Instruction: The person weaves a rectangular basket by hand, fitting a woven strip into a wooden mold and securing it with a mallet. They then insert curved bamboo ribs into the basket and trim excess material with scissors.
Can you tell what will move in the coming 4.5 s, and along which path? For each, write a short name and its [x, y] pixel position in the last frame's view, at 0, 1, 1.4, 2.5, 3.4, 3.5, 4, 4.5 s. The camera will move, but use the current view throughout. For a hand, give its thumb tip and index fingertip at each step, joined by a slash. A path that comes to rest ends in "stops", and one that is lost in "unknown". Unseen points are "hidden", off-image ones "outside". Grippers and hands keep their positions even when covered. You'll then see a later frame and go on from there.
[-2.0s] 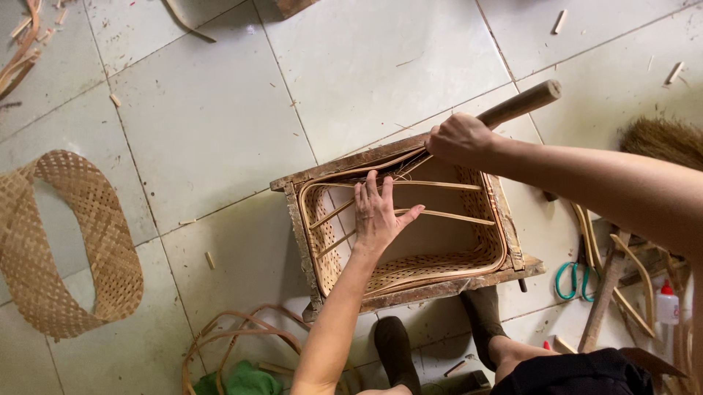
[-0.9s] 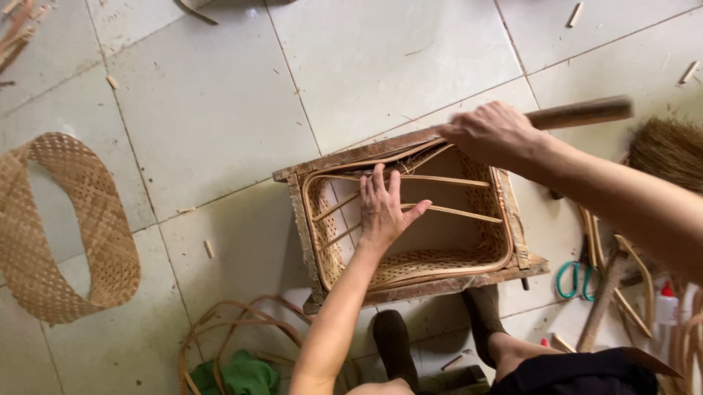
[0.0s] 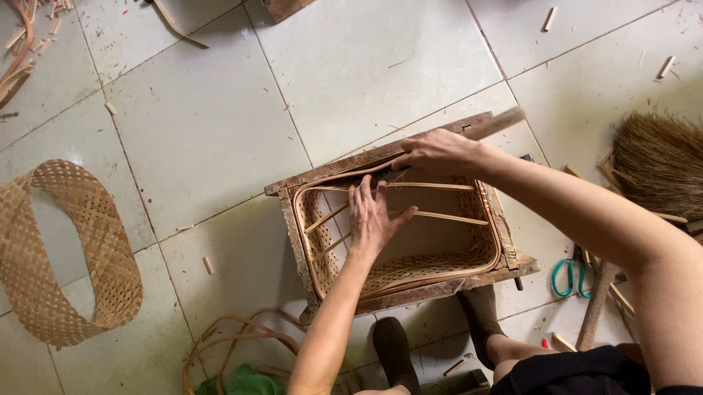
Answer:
wooden-handled knife: [450, 144] [587, 191] [554, 273] [554, 273] [554, 273] [554, 273] [559, 162] [523, 122]
left hand: [417, 209]/[380, 181] [390, 187]/[374, 173] [379, 183]/[379, 176] [377, 176]/[396, 162] [384, 176]/[381, 168] stops
right hand: [415, 159]/[391, 162] [556, 149]/[546, 159] [515, 205]/[527, 186] [469, 170]/[454, 142] [551, 193]/[559, 194] [533, 210]/[543, 210] [512, 161]/[514, 151] [450, 139]/[443, 132]

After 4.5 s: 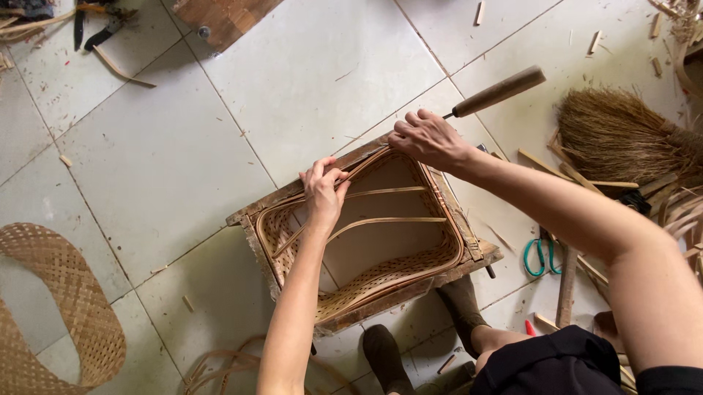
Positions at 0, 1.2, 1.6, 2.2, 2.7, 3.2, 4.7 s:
wooden-handled knife: [448, 115] [479, 245] stops
curved bamboo strip: [526, 183] [526, 183] [513, 169] [451, 180] [398, 229] [407, 227] [403, 206]
long bamboo strip: [540, 200] [540, 200] [540, 200] [540, 200] [540, 200] [540, 200] [525, 231]
left hand: [348, 183]/[345, 178] [421, 301]/[404, 277] [404, 287]/[403, 280] [411, 302]/[405, 277] [415, 299]/[405, 281] [361, 185]/[352, 170] [393, 311]/[383, 287]
right hand: [402, 137]/[395, 132] [486, 203]/[488, 201] [509, 162]/[508, 157] [479, 135]/[465, 130] [392, 161]/[389, 167] [388, 167]/[389, 177] [516, 155]/[515, 160]

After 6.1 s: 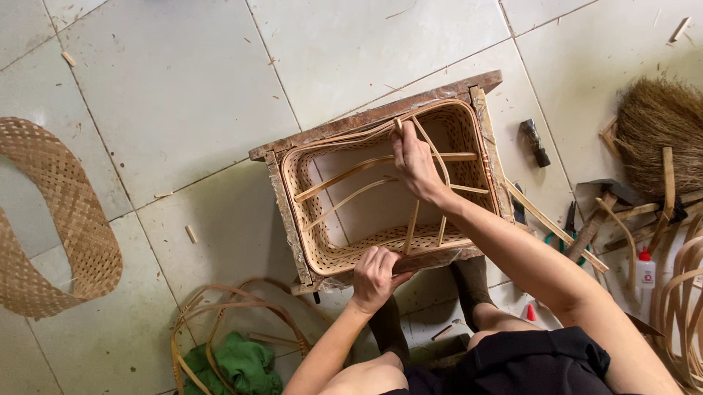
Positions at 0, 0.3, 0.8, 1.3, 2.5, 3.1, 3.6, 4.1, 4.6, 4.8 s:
curved bamboo strip: [445, 176] [445, 176] [445, 176] [445, 176] [445, 176] [445, 184] [440, 183] [570, 196] [572, 223] [575, 220]
bent bamboo strip: [416, 203] [419, 200] [422, 201] [418, 202] [414, 200] [438, 158] [434, 170] [583, 194] [583, 217] [578, 209]
left hand: [412, 272]/[396, 259] [378, 181]/[372, 171] [369, 135]/[367, 131] [369, 131]/[366, 129] [366, 129]/[362, 128] [370, 138]/[363, 122] [355, 154]/[350, 146] [352, 154]/[350, 150] [351, 169]/[357, 156] [351, 170]/[354, 162]
right hand: [399, 136]/[397, 139] [399, 137]/[400, 142] [403, 143]/[404, 146] [398, 147]/[398, 146] [394, 141]/[392, 144] [422, 130]/[429, 125] [427, 144]/[424, 144] [554, 148]/[564, 152] [561, 170]/[567, 171] [557, 184]/[569, 181]

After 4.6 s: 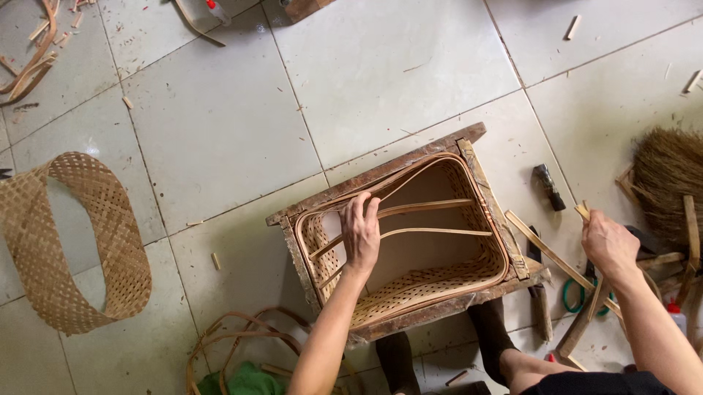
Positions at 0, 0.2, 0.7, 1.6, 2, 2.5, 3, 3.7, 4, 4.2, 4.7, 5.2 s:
teal-handled scissors: [587, 287] [587, 287] [587, 287] [604, 334] [613, 350] [627, 311] [446, 168] [434, 166] [438, 167] [437, 169] [425, 172] [419, 177]
curved bamboo strip: [599, 274] [601, 271] [611, 262] stops
bent bamboo strip: [610, 269] [602, 259] [580, 271] stops
left hand: [368, 210]/[374, 198] [368, 210]/[371, 203] [359, 226]/[360, 213] [362, 220]/[367, 204] [366, 220]/[370, 203] [368, 220]/[372, 202] [371, 223]/[373, 204] stops
right hand: [584, 217]/[591, 219] [580, 232]/[593, 229] [610, 308]/[617, 303] [595, 328]/[611, 321] [594, 342]/[615, 332] [596, 296]/[615, 285] [440, 172]/[439, 144] [428, 173]/[424, 146] [430, 180]/[436, 152] [433, 181]/[434, 154] [418, 185]/[418, 156] [414, 188]/[410, 159]

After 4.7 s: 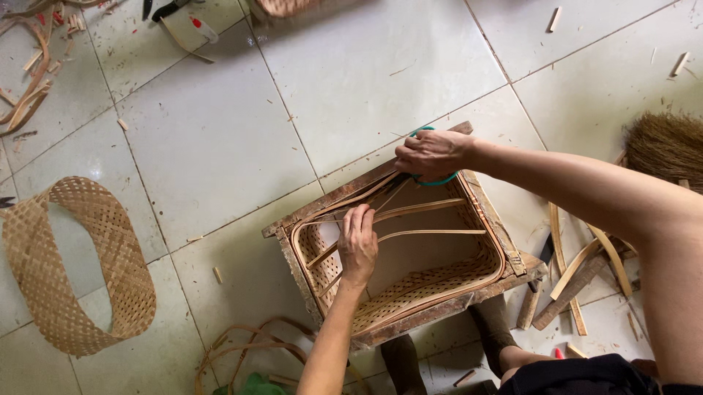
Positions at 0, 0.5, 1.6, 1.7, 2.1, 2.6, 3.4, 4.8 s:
teal-handled scissors: [415, 172] [410, 178] [406, 179] [406, 180] [403, 181] [404, 182] [394, 188] [389, 190]
left hand: [366, 226]/[370, 209] [368, 227]/[370, 209] [366, 227]/[369, 210] [368, 228]/[369, 210] [368, 228]/[369, 210] [369, 230]/[369, 210] [367, 225]/[370, 208] [380, 226]/[375, 214]
right hand: [411, 185]/[409, 156] [407, 188]/[402, 160] [403, 191]/[400, 165] [403, 192]/[398, 164] [400, 194]/[399, 169] [405, 186]/[403, 161] [394, 195]/[396, 172] [390, 189]/[383, 172]

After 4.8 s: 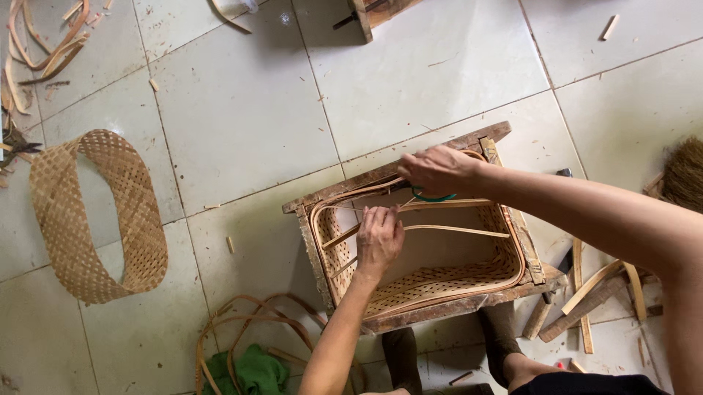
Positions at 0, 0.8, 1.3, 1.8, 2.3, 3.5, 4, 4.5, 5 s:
teal-handled scissors: [412, 185] [412, 182] [409, 182] [410, 181] [409, 181] [375, 188] [420, 184] [407, 186] [402, 186]
left hand: [398, 221]/[394, 208] [406, 230]/[400, 218] [374, 216]/[383, 200] [389, 213]/[392, 210] [392, 215]/[393, 212] stops
right hand: [413, 184]/[408, 166] [414, 183]/[406, 159] [411, 183]/[406, 161] [415, 184]/[406, 159] [413, 186]/[411, 160] [378, 187]/[374, 166] [426, 197]/[421, 160] [414, 192]/[409, 164] [403, 179]/[407, 170]

